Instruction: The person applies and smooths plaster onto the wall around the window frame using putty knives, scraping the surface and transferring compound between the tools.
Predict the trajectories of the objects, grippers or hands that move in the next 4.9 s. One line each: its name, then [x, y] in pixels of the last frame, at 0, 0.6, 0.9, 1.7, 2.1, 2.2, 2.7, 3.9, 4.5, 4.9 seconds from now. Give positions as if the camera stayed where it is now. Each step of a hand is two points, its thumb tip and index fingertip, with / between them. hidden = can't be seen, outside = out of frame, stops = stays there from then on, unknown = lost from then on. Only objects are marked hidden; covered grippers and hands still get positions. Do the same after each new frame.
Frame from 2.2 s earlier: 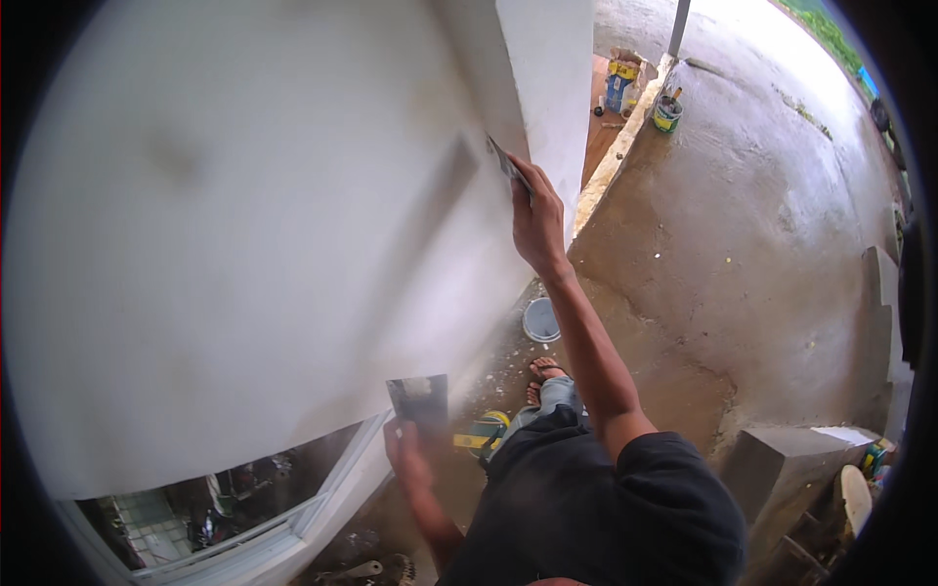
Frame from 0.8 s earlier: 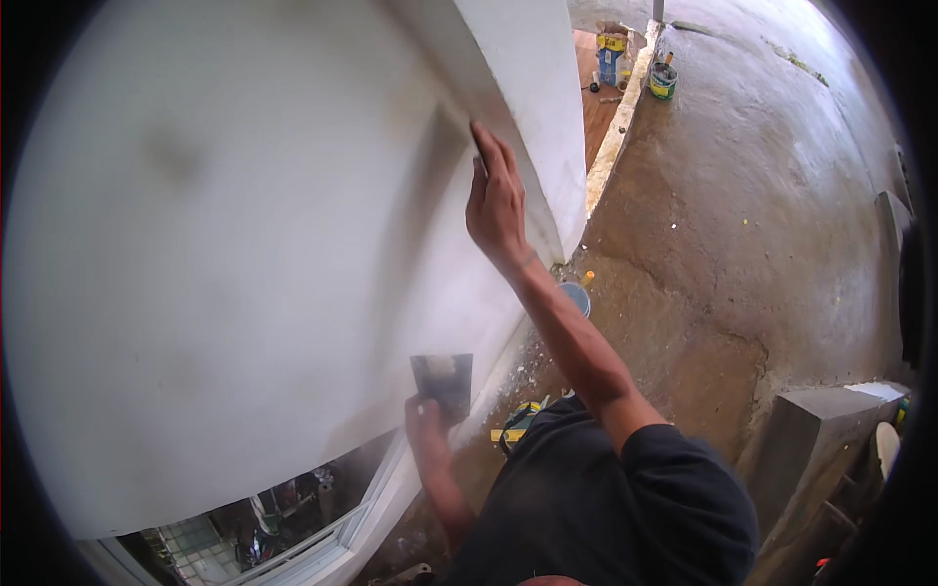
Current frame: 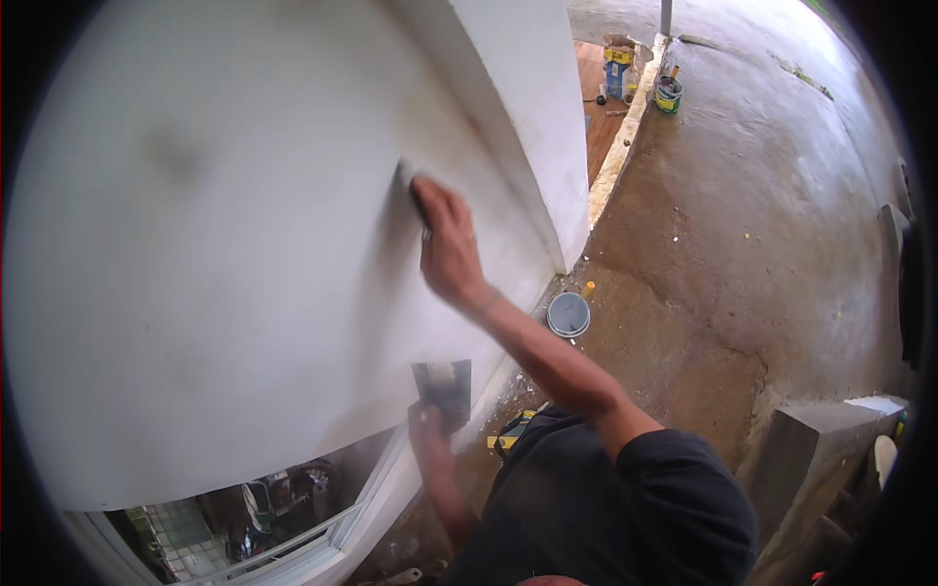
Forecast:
metal putty scraper blade with plaster lump: [444, 391] [439, 404] [440, 404] [442, 405] [445, 403] [441, 403] [439, 407] stops
thin metal putty scraper blade: [413, 192] [463, 161] [430, 230] [470, 176] [426, 243] [452, 220] [498, 199] [472, 218] [488, 201] [494, 227]
right hand: [443, 225]/[422, 180] [468, 184]/[467, 148] [451, 244]/[444, 206] [475, 203]/[468, 161] [456, 251]/[440, 213] [472, 239]/[462, 201] [497, 223]/[498, 192] [476, 234]/[474, 196] [491, 226]/[490, 186] [496, 249]/[494, 209]

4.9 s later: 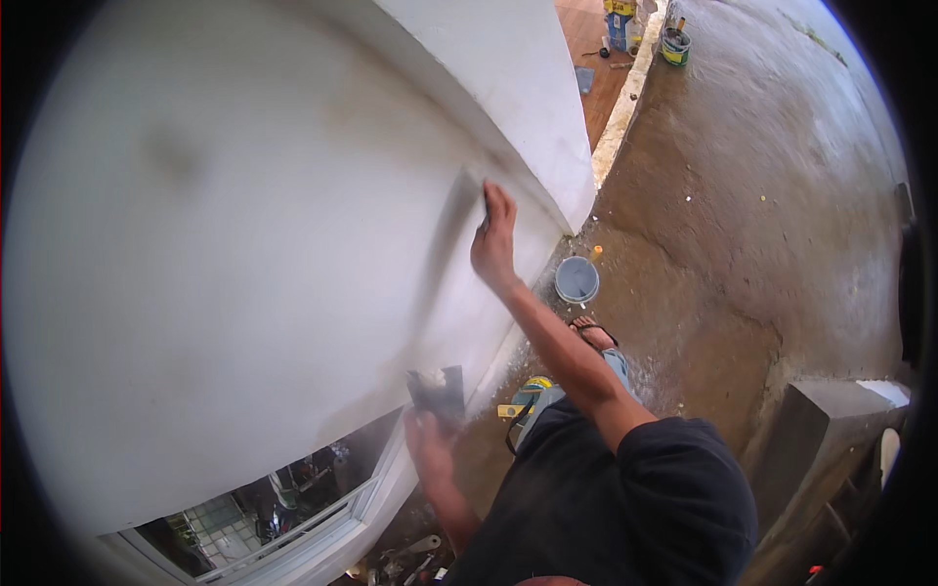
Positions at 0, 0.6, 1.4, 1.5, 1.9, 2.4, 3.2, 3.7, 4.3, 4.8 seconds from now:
metal putty scraper blade with plaster lump: [438, 397] [439, 418] [440, 411] [440, 408] [443, 395] [443, 398] [433, 417] [447, 403] [450, 403] [447, 387]
thin metal putty scraper blade: [485, 201] [483, 154] [477, 162] [470, 171] [459, 185] [454, 171] [488, 159] [515, 277] [464, 422] [550, 339]
left hand: [427, 414]/[425, 406] [433, 436]/[429, 429] [432, 427]/[427, 420] [433, 426]/[426, 419] [432, 411]/[427, 401] [432, 417]/[427, 409] [427, 435]/[425, 428] [436, 423]/[433, 411] [433, 424]/[435, 404] [434, 411]/[429, 398]
right hand: [489, 224]/[484, 181] [488, 182]/[486, 141] [479, 184]/[483, 141] [473, 201]/[473, 158] [467, 212]/[468, 170] [456, 215]/[453, 172] [498, 189]/[488, 144] [523, 297]/[516, 274] [494, 436]/[481, 425] [566, 341]/[557, 325]

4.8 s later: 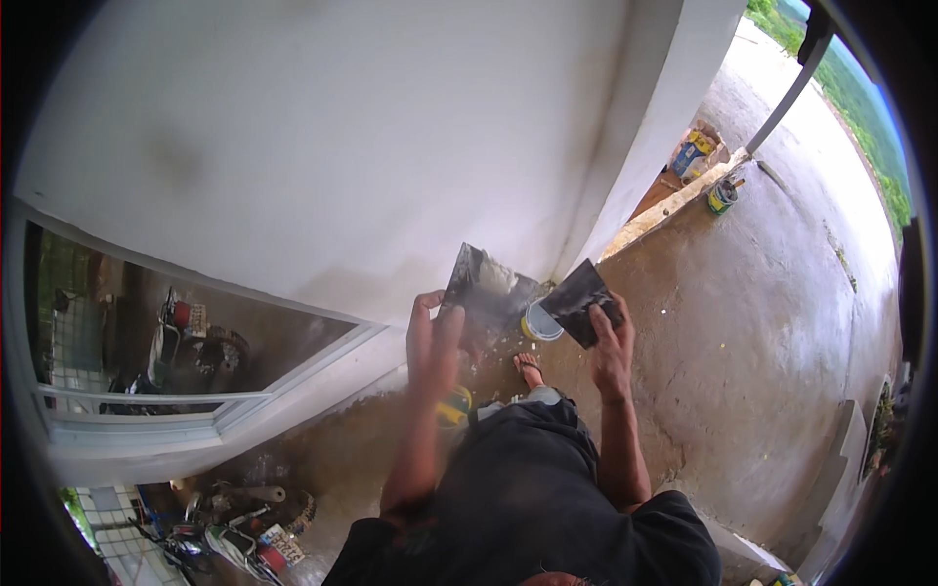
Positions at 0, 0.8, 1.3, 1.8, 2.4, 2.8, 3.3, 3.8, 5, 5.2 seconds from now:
metal putty scraper blade with plaster lump: [485, 293] [493, 278] [471, 264] [517, 162] [522, 177] [519, 176] [514, 175] [515, 177] stops
thin metal putty scraper blade: [580, 303] [523, 315] [583, 197] [569, 179] [559, 176] [575, 184] [565, 201] [572, 201] [553, 191] [569, 178]
left hand: [461, 309]/[457, 297] [470, 292]/[463, 285] [451, 262]/[450, 258] [493, 144]/[492, 139] [497, 150]/[496, 147] [499, 149]/[497, 147] [496, 148]/[494, 145] [493, 151]/[491, 146] stops
right hand: [593, 310]/[590, 295] [541, 322]/[531, 302] [583, 212]/[586, 196] [559, 199]/[576, 173] [551, 200]/[565, 174] [561, 204]/[578, 181] [567, 204]/[560, 197] [564, 212]/[573, 187] [551, 209]/[572, 177] [557, 195]/[584, 169]

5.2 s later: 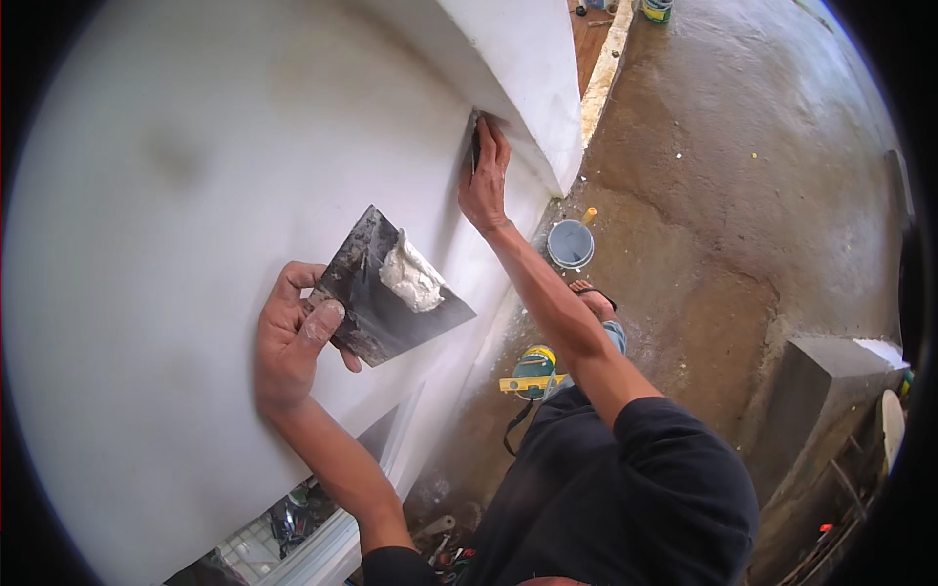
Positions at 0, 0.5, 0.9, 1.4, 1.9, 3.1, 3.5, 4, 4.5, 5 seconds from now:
metal putty scraper blade with plaster lump: [390, 287] [373, 290] [386, 281] [390, 285] [386, 288] [378, 295] [385, 306] [391, 332] [460, 403] [459, 405]
thin metal putty scraper blade: [476, 141] [464, 195] [456, 161] [479, 140] [492, 145] [467, 178] [503, 157] [508, 172] [377, 267] [493, 449]
left hand: [334, 305]/[334, 279] [325, 306]/[325, 277] [330, 299]/[329, 273] [331, 304]/[330, 277] [329, 306]/[327, 279] [325, 312]/[321, 287] [327, 322]/[321, 295] [350, 355]/[344, 332] [445, 422]/[443, 409] [432, 431]/[435, 405]
right hand: [479, 167]/[484, 120] [488, 216]/[477, 170] [469, 193]/[457, 146] [482, 176]/[476, 127] [496, 169]/[494, 125] [483, 196]/[472, 168] [506, 175]/[501, 141] [509, 180]/[503, 165] [421, 277]/[382, 248] [552, 457]/[514, 458]

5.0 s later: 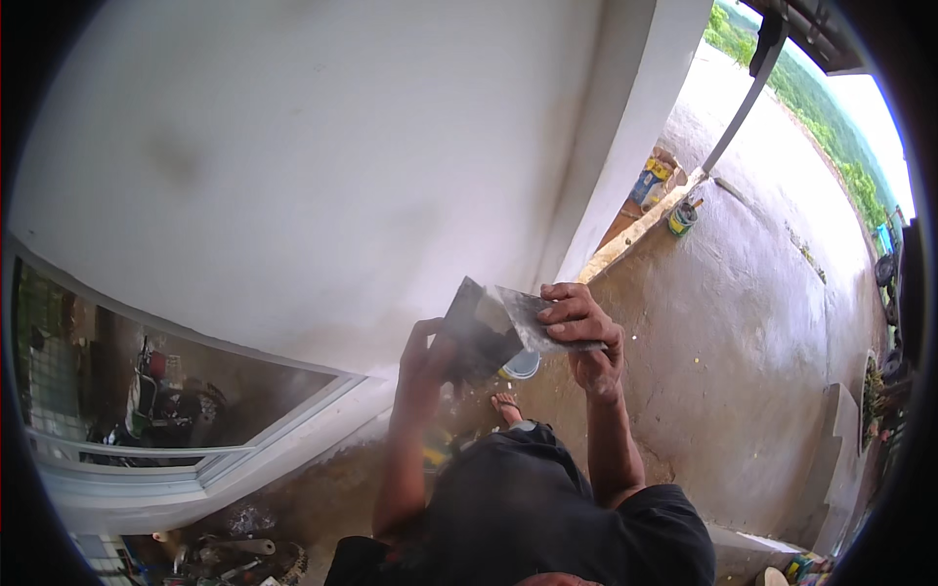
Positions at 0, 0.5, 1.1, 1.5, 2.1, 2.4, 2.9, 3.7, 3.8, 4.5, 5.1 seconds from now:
metal putty scraper blade with plaster lump: [479, 331] [507, 348] [514, 356] [443, 336] [405, 480] outside [376, 573] [345, 440] [342, 439] [254, 480] [230, 461]
thin metal putty scraper blade: [539, 321] [526, 299] [542, 275] [497, 293] [452, 348] [409, 463] [410, 467] [357, 435] [352, 438] [326, 396] [286, 266]
left hand: [448, 340]/[453, 330] [456, 359]/[453, 337] [470, 357]/[473, 341] [420, 356]/[418, 347] [402, 512]/[394, 504] outside outside/[376, 577] [346, 468]/[343, 456] [344, 465]/[340, 454] [244, 486]/[254, 481] [216, 466]/[220, 450]
right hand: [574, 340]/[554, 327] [543, 310]/[533, 298] [564, 273]/[553, 259] [519, 307]/[506, 284] [465, 345]/[449, 337] [434, 472]/[414, 455] [432, 474]/[406, 461] [366, 440]/[347, 433] [357, 441]/[341, 433] [331, 407]/[329, 390] [294, 298]/[289, 271]

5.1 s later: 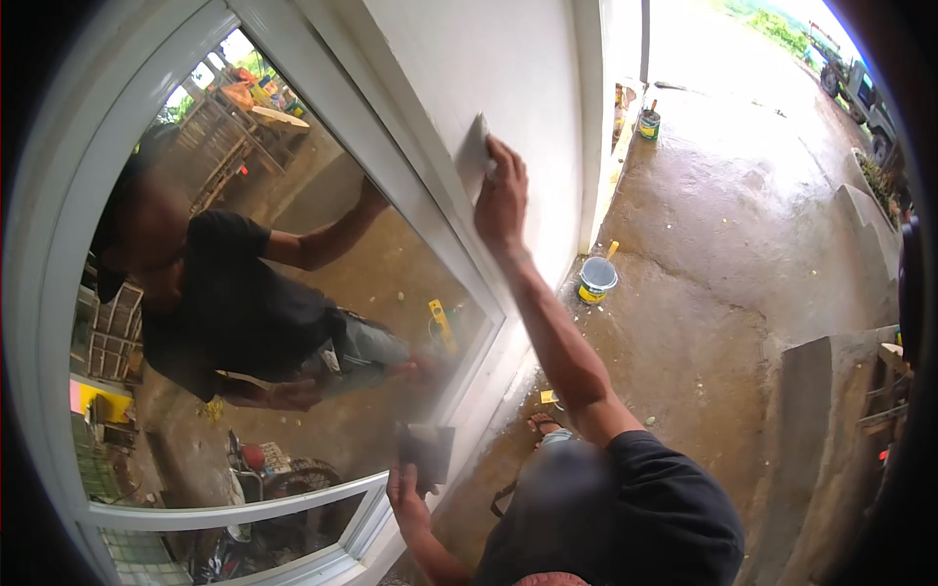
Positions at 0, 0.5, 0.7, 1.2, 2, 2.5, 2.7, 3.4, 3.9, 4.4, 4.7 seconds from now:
metal putty scraper blade with plaster lump: [425, 453] [431, 432] [426, 417] [431, 416] [430, 414] [439, 410] [444, 402] [449, 403] [447, 404] [451, 403] [444, 408]
thin metal putty scraper blade: [482, 144] [475, 137] [446, 196] [446, 209] [510, 170] [498, 171] [460, 232] [512, 180] [513, 190] [522, 186] [475, 236]
left hand: [412, 467]/[406, 450] [410, 445]/[407, 438] [403, 432]/[397, 425] [407, 425]/[406, 417] [407, 424]/[407, 415] [415, 419]/[417, 412] [421, 412]/[422, 406] stops
right hand: [490, 173]/[489, 143] [497, 156]/[491, 129] [462, 206]/[451, 179] [467, 229]/[459, 191] [508, 206]/[510, 171] [505, 201]/[506, 169] [481, 251]/[473, 213] [511, 209]/[514, 180] [512, 224]/[513, 191] [520, 211]/[520, 183] [496, 249]/[487, 220]

